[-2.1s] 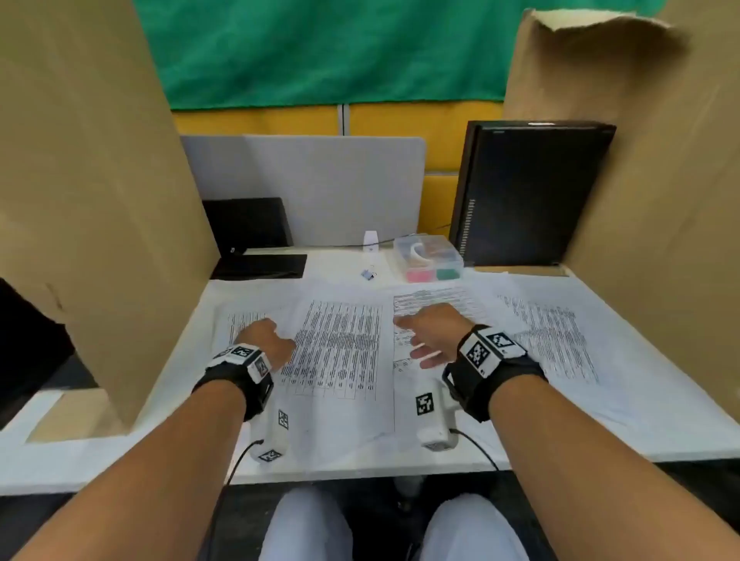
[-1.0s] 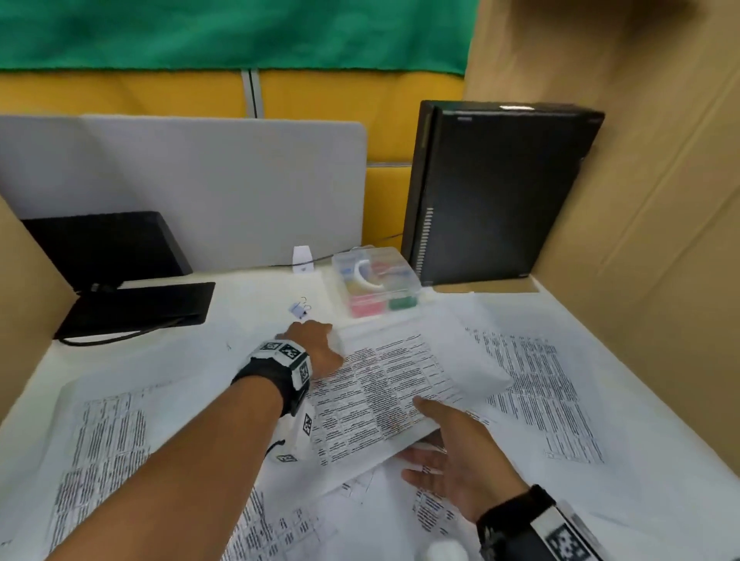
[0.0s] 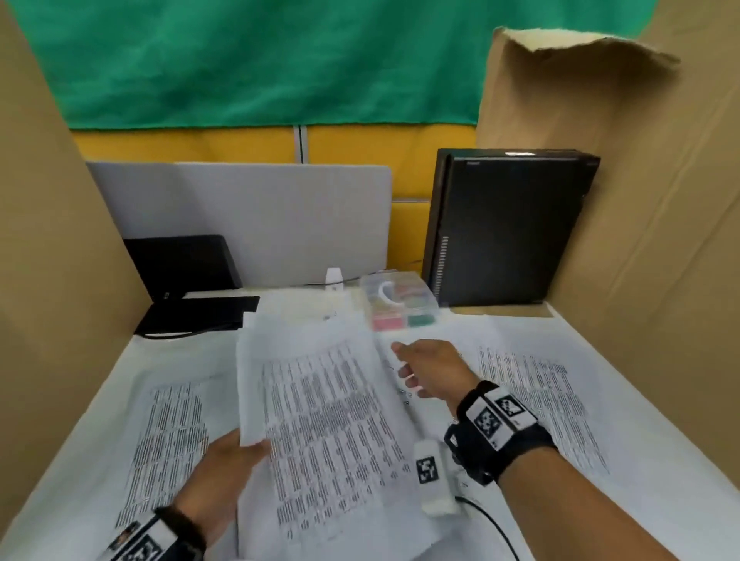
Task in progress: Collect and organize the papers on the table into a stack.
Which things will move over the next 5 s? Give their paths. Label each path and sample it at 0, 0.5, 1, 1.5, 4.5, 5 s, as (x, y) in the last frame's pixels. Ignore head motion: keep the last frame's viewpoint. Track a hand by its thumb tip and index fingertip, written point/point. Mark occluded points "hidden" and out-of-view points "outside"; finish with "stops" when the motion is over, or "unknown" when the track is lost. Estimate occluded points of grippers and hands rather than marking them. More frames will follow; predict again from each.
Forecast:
stack of printed papers: (330, 430) (292, 441) (298, 415) (304, 440) hidden hidden
bunch of printed sheets: hidden (374, 395) (374, 395) (431, 438) hidden hidden
left hand: (269, 448)/(275, 435) (240, 448)/(243, 443) (242, 404)/(236, 410) (252, 439)/(256, 429) unknown
right hand: (390, 345)/(405, 363) (399, 383)/(397, 380) (382, 409)/(374, 392) (433, 428)/(467, 384) unknown

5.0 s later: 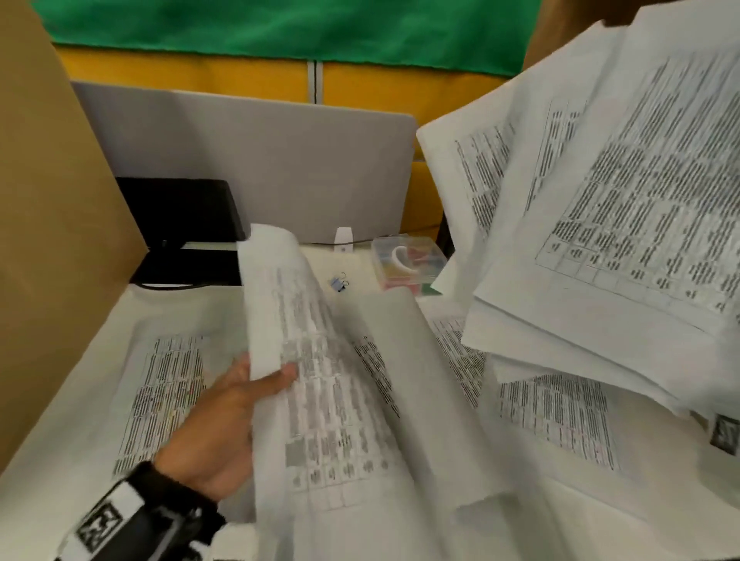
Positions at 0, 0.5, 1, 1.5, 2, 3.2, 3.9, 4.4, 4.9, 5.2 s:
stack of printed papers: hidden hidden (308, 432) (341, 421) (311, 418) (432, 210) (380, 291) (327, 341) (319, 383) (325, 383)
printed paper sheet: (561, 411) (561, 411) (561, 411) (561, 411) (561, 411) (561, 411) (561, 411) (561, 411) (565, 360) (557, 380)
bunch of printed sheets: hidden hidden (469, 411) (457, 370) (444, 324) hidden hidden hidden hidden hidden

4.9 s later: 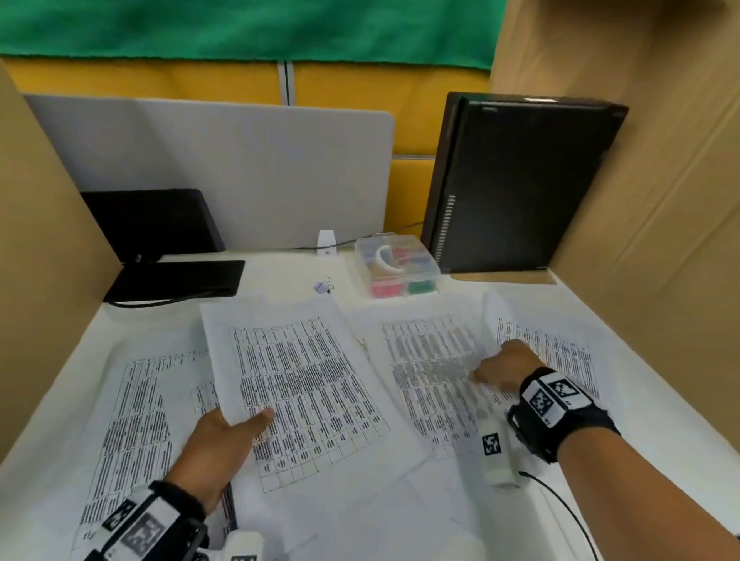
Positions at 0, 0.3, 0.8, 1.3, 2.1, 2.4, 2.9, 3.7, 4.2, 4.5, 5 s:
stack of printed papers: (306, 393) (312, 394) (309, 399) (312, 404) (199, 372) (211, 377) (262, 401) (268, 415) (311, 414) (307, 414) (317, 400)
printed paper sheet: (553, 353) (547, 372) (558, 354) (503, 259) hidden hidden hidden hidden hidden hidden hidden
printed paper sheet: hidden hidden hidden hidden (376, 395) (358, 364) (368, 397) (377, 376) hidden hidden hidden
printed paper sheet: (437, 376) (437, 376) (437, 376) (437, 376) (437, 376) (437, 376) (437, 376) (463, 387) (472, 391) (500, 324) (313, 406)
left hand: (275, 407)/(272, 414) (278, 401)/(271, 404) (274, 401)/(268, 404) (276, 408)/(260, 403) (171, 414)/(173, 420) (168, 432)/(174, 439) (201, 418)/(201, 419) (237, 383)/(236, 387) (259, 443)/(256, 435) (258, 447)/(252, 432) (255, 403)/(256, 395)
right hand: (476, 380)/(497, 370) (561, 378)/(614, 386) (614, 357)/(612, 360) (544, 257)/(544, 248) (360, 350)/(381, 365) (323, 410)/(349, 390) (387, 398)/(415, 375) (429, 343)/(423, 336) (506, 388)/(541, 378) (547, 319)/(555, 321) (377, 369)/(373, 350)

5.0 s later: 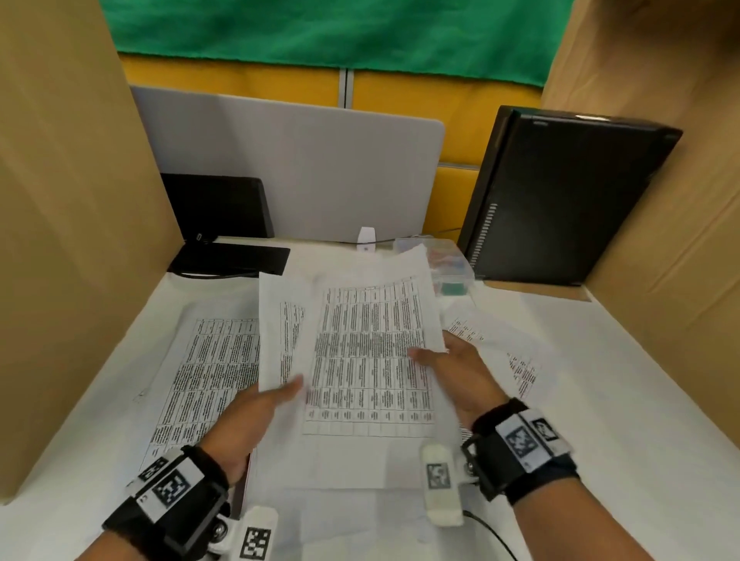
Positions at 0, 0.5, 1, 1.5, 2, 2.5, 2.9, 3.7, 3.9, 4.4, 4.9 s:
stack of printed papers: (353, 376) (214, 317) (407, 208) (465, 245) (433, 289) (452, 287) (469, 260) (207, 283) (248, 303) (292, 289) (367, 309)
bunch of printed sheets: hidden (355, 420) (355, 420) (355, 420) (355, 420) (355, 420) (355, 420) (355, 420) (342, 391) (385, 339) (499, 327)
left hand: (300, 369)/(297, 366) (205, 362)/(208, 361) (326, 279)/(335, 256) (413, 180)/(408, 156) (399, 293)/(386, 282) (418, 269)/(404, 259) (415, 234)/(407, 222) (227, 345)/(245, 343) (259, 360)/(272, 359) (268, 328)/(278, 325) (320, 337)/(344, 338)
right hand: (411, 355)/(408, 338) (381, 303)/(371, 336) (458, 249)/(456, 225) (521, 205)/(519, 175) (454, 305)/(462, 273) (497, 276)/(493, 246) (512, 254)/(518, 221) (360, 330)/(377, 346) (327, 346)/(354, 354) (412, 336)/(408, 325) (506, 350)/(497, 333)

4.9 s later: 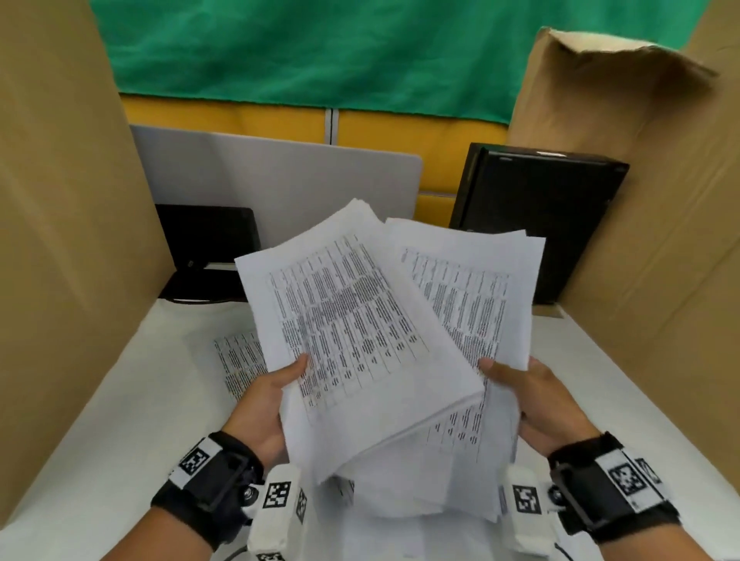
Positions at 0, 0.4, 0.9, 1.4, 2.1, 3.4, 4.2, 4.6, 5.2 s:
stack of printed papers: (353, 330) (328, 343) (347, 411) (349, 372) (341, 394) (367, 403) (274, 352) (283, 350) (310, 358)
bunch of printed sheets: (468, 341) (475, 370) (458, 305) hidden hidden hidden hidden hidden hidden
printed paper sheet: hidden hidden hidden hidden hidden (458, 409) (392, 407) (389, 418) (481, 388)
left hand: (309, 357)/(331, 357) (292, 365)/(303, 365) (313, 397)/(302, 407) (304, 375)/(306, 364) (295, 403)/(298, 390) (319, 418)/(314, 401) (254, 400)/(258, 401) (260, 401)/(265, 401) (267, 394)/(268, 392)
right hand: (482, 364)/(473, 348) (517, 367)/(506, 357) (491, 321)/(483, 302) (429, 335)/(434, 345) (486, 313)/(476, 325) (448, 382)/(456, 392) (421, 415)/(433, 352) (392, 403)/(412, 359) (521, 427)/(512, 395)

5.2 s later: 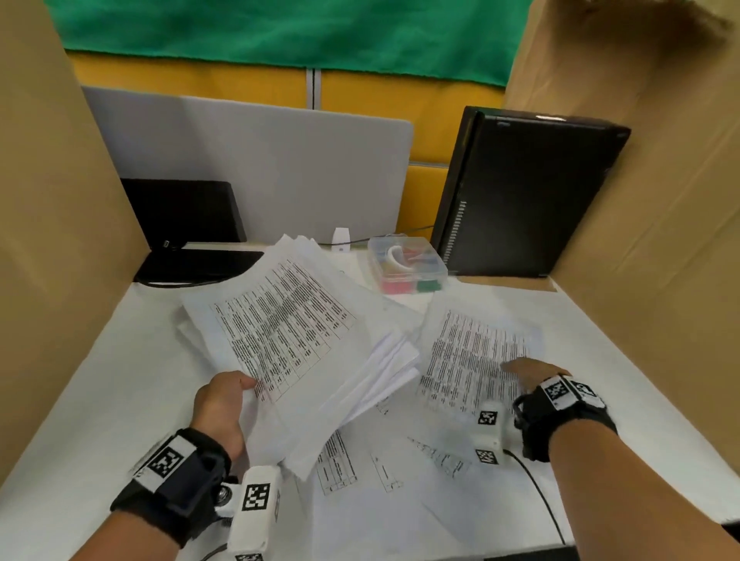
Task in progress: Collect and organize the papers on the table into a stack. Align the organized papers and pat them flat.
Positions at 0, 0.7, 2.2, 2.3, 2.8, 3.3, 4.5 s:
stack of printed papers: (298, 341) (279, 326) (283, 336) (279, 336) (246, 333) (212, 330) (402, 238)
printed paper sheet: (474, 364) (433, 395) (349, 421) (345, 421) (380, 327) (286, 358) hidden
left hand: (254, 381)/(256, 378) (241, 372)/(243, 368) (251, 389)/(255, 387) (246, 386)/(251, 384) unknown
right hand: (515, 402)/(505, 371) (453, 412)/(474, 399) (334, 373)/(363, 359) (337, 387)/(361, 363) (403, 343)/(418, 331) (305, 338)/(333, 331) (457, 285)/(461, 272)

